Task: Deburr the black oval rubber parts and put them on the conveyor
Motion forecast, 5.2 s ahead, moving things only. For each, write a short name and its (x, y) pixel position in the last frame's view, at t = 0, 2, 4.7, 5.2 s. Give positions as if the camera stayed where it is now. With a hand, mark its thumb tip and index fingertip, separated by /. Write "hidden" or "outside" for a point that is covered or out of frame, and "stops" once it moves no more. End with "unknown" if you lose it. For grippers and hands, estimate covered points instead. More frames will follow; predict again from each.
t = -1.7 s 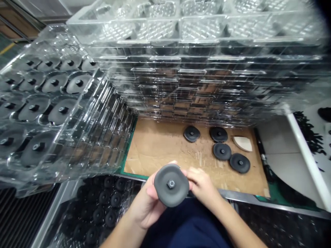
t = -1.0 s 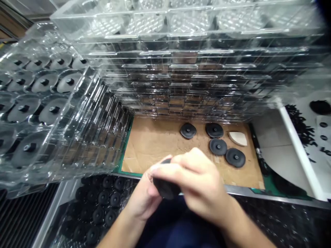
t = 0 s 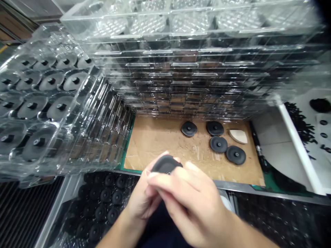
black oval rubber part: (166, 168) (174, 177) outside outside
beige triangular deburring pad: (154, 176) (179, 152) stops
left hand: (164, 179)/(172, 154) (177, 197)/(141, 148) unknown
right hand: (170, 186)/(155, 178) (190, 186)/(184, 180) (279, 122)/(262, 122) outside

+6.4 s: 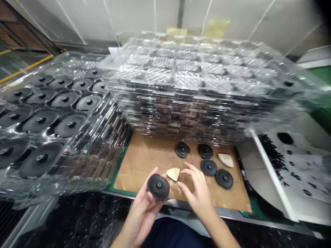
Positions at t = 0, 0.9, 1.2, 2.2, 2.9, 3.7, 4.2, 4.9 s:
black oval rubber part: (158, 187) (151, 165) (153, 167) (163, 179) (159, 177) (157, 176) (159, 173) (166, 181)
beige triangular deburring pad: (174, 174) (164, 184) (164, 188) (177, 174) (171, 194) (162, 173) (191, 198) (163, 193)
left hand: (151, 191)/(156, 172) (155, 178)/(147, 161) (155, 181)/(147, 162) (153, 191)/(156, 167) (158, 196)/(148, 169) (161, 186)/(149, 167) (153, 178)/(157, 162) (163, 196)/(165, 173)
right hand: (179, 184)/(179, 176) (167, 183)/(159, 177) (169, 187)/(160, 179) (180, 187)/(170, 182) (174, 197)/(166, 188) (165, 188)/(155, 179) (193, 181)/(188, 186) (168, 192)/(157, 184)

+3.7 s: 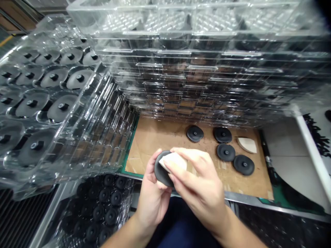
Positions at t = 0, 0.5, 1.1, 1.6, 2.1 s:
black oval rubber part: (167, 169) (170, 163) (176, 172) (183, 186) (183, 203)
beige triangular deburring pad: (173, 163) (204, 185) (174, 187) (203, 190) hidden
left hand: (172, 177)/(157, 154) (162, 167)/(166, 149) (175, 189)/(175, 161) (175, 203)/(178, 163) (182, 199)/(190, 176)
right hand: (177, 180)/(164, 169) (207, 168)/(201, 173) (181, 185)/(167, 176) (203, 192)/(191, 184) (192, 184)/(173, 184)

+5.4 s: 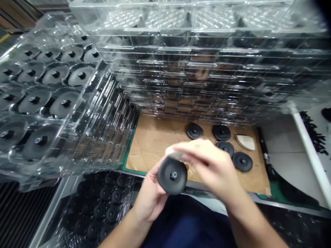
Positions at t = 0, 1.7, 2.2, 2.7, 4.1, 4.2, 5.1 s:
black oval rubber part: (173, 176) (176, 181) (176, 181) (176, 184) (171, 182) stops
beige triangular deburring pad: (176, 152) (180, 157) (200, 156) (173, 165) hidden hidden hidden
left hand: (169, 185)/(169, 155) (173, 182)/(181, 163) (173, 185)/(181, 161) (170, 194)/(176, 164) (173, 183)/(174, 155) unknown
right hand: (185, 159)/(171, 158) (191, 160)/(175, 161) (197, 166)/(186, 159) (183, 169)/(165, 171) (187, 178)/(170, 176) (180, 171)/(163, 174) (178, 173)/(163, 168)

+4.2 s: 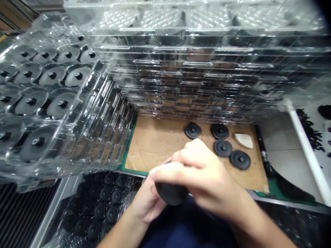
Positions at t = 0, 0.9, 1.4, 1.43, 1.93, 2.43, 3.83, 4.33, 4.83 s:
black oval rubber part: (169, 180) (169, 181) (164, 177) (164, 177) (159, 175) (170, 173) (165, 170) (167, 173) (168, 165)
beige triangular deburring pad: hidden hidden (186, 182) (188, 181) (192, 173) (197, 170) (140, 192) (186, 165) (185, 165)
right hand: (177, 169)/(160, 172) (176, 171)/(160, 167) (189, 175)/(184, 173) (190, 174)/(184, 172) (191, 172)/(180, 168) (198, 179)/(187, 164) (159, 178)/(147, 185) (188, 165)/(180, 163) (176, 170)/(156, 175)

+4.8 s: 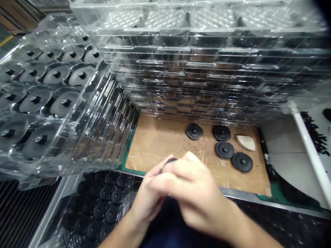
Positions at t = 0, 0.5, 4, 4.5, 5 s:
black oval rubber part: (170, 165) (165, 174) (299, 26) stops
left hand: (171, 183)/(174, 158) (147, 175)/(167, 156) unknown
right hand: (178, 171)/(157, 176) (188, 164)/(180, 160) unknown

